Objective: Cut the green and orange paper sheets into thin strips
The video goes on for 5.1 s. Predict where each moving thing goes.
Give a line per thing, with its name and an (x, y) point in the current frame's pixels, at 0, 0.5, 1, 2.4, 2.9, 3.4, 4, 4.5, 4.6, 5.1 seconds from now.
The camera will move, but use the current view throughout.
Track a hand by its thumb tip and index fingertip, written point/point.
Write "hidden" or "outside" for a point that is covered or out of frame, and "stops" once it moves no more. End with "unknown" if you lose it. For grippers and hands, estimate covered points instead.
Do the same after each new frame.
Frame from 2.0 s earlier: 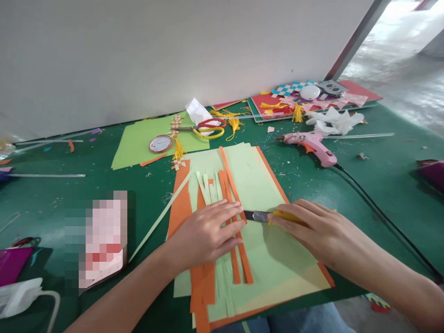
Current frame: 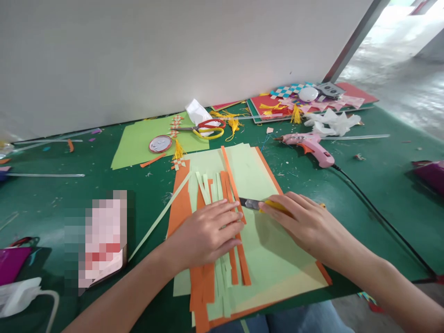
yellow utility knife: (279, 207) (280, 212) (281, 214) (278, 215) (279, 216) (277, 214) (276, 208) (277, 210) (277, 210) (283, 225)
long orange paper strip: (232, 185) (234, 186) (234, 186) (234, 186) (234, 186) (234, 186) (234, 186) (234, 184) (234, 185) (237, 200)
left hand: (240, 240)/(244, 227) (239, 229)/(242, 206) (237, 235)/(240, 211) (235, 234)/(238, 214) (237, 235)/(239, 213) (236, 235)/(239, 213) (236, 235)/(238, 214) (241, 243)/(243, 203) (241, 246)/(243, 205) (248, 256)/(246, 219)
right hand: (283, 215)/(263, 206) (285, 221)/(265, 211) (287, 225)/(267, 213) (277, 226)/(262, 213) (279, 227)/(263, 213) (279, 225)/(263, 212) (277, 217)/(261, 205) (277, 218)/(263, 208) (277, 219)/(263, 208) (285, 238)/(266, 225)

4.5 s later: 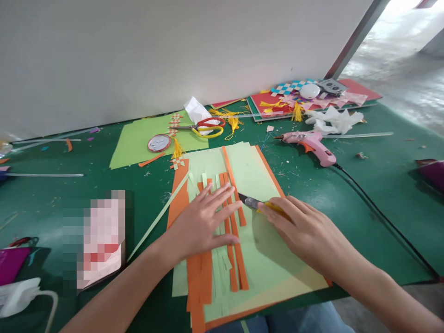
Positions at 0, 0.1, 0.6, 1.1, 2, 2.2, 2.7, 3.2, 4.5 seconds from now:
yellow utility knife: (277, 210) (277, 210) (283, 226) (283, 231) (281, 224) (280, 220) (276, 210) (280, 218) (278, 214)
long orange paper strip: (233, 184) (233, 185) (236, 200) (238, 206) (237, 206) (237, 206) (237, 206) (239, 213) (241, 219)
left hand: (241, 244)/(242, 203) (240, 247)/(243, 205) (247, 257)/(245, 219) (244, 238)/(237, 207) (244, 237)/(239, 206) (243, 237)/(239, 206) (243, 237)/(239, 206) (251, 256)/(241, 212) (250, 237)/(239, 204)
right hand: (277, 219)/(263, 208) (276, 219)/(263, 208) (285, 239)/(266, 226) (288, 245)/(269, 233) (281, 236)/(263, 221) (279, 231)/(262, 219) (275, 219)/(261, 209) (280, 228)/(263, 217) (277, 223)/(263, 214)

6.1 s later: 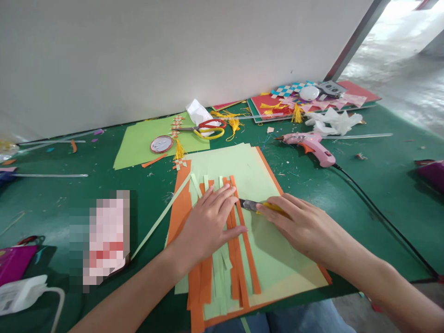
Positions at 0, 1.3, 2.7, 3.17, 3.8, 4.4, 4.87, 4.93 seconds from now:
yellow utility knife: (277, 209) (274, 204) (273, 201) (271, 195) (273, 197) (270, 193) (275, 182) (277, 182)
long orange paper strip: (243, 231) (243, 234) (246, 243) stops
left hand: (249, 230)/(238, 200) (245, 225)/(239, 201) (248, 235)/(235, 207) stops
right hand: (274, 219)/(261, 209) (272, 212)/(258, 203) (271, 210)/(257, 201) (268, 203)/(255, 194) (272, 206)/(256, 197) (267, 201)/(255, 192) (273, 184)/(260, 171) (276, 186)/(263, 173)

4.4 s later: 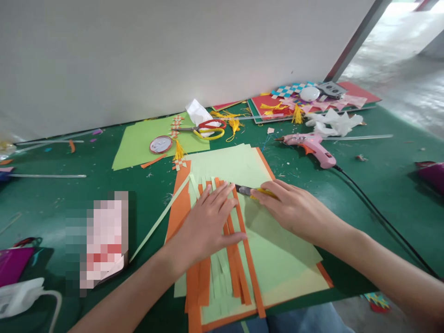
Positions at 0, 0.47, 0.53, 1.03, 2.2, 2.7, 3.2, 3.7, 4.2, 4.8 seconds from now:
yellow utility knife: (271, 194) (276, 184) stops
long orange paper strip: (246, 243) (246, 243) (246, 243) (238, 232) (244, 223) stops
long light green paper strip: (161, 217) (161, 217) (161, 217) (161, 217) (161, 217) (162, 235) (131, 182) (222, 165) (231, 196) (236, 214)
left hand: (247, 236)/(234, 209) (249, 239)/(235, 210) (248, 236)/(234, 209) (204, 193)/(207, 185) (214, 195)/(215, 184) unknown
right hand: (267, 202)/(255, 193) (274, 186)/(261, 172) (277, 188)/(264, 175) (244, 252)/(233, 225) (174, 185)/(172, 181) (174, 202)/(186, 180) (136, 192)/(139, 186) (216, 171)/(224, 168) (233, 190)/(237, 195) (224, 201)/(240, 208)

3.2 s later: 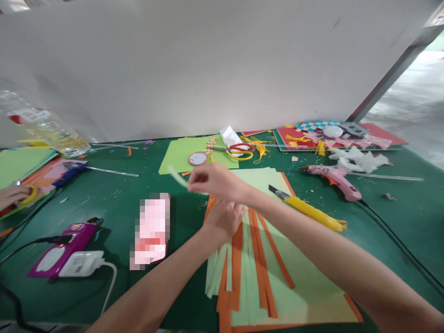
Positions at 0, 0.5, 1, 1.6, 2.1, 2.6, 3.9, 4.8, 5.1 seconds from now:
long light green paper strip: (187, 184) (263, 181) (263, 209) (266, 225) (264, 227) (260, 227) (261, 230) (260, 226) (259, 226)
right hand: (193, 192)/(195, 188) (262, 185)/(265, 184) (270, 202)/(271, 208) (260, 211)/(272, 221) (259, 214)/(270, 220) (258, 217)/(267, 215) (264, 208)/(269, 217) (268, 208)/(271, 215) (268, 209)/(270, 215)

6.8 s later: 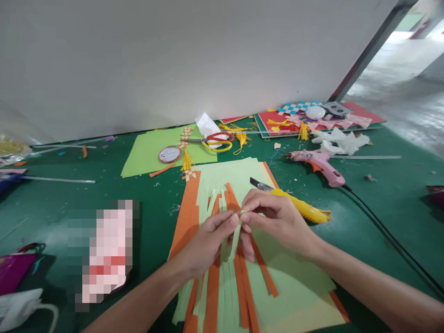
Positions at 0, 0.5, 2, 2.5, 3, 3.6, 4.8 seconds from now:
long light green paper strip: (235, 237) (239, 239) (247, 214) (251, 214) stops
left hand: (240, 213)/(243, 235) (241, 215)/(246, 237) (252, 227)/(255, 253) (253, 233)/(258, 262) (250, 234)/(260, 259) (253, 235)/(260, 269) (251, 235)/(269, 257)
right hand: (240, 217)/(244, 224) (241, 218)/(249, 228) (254, 196)/(261, 206) (258, 190)/(262, 199) (259, 188)/(264, 198) (261, 186)/(268, 195) (262, 182)/(268, 193)

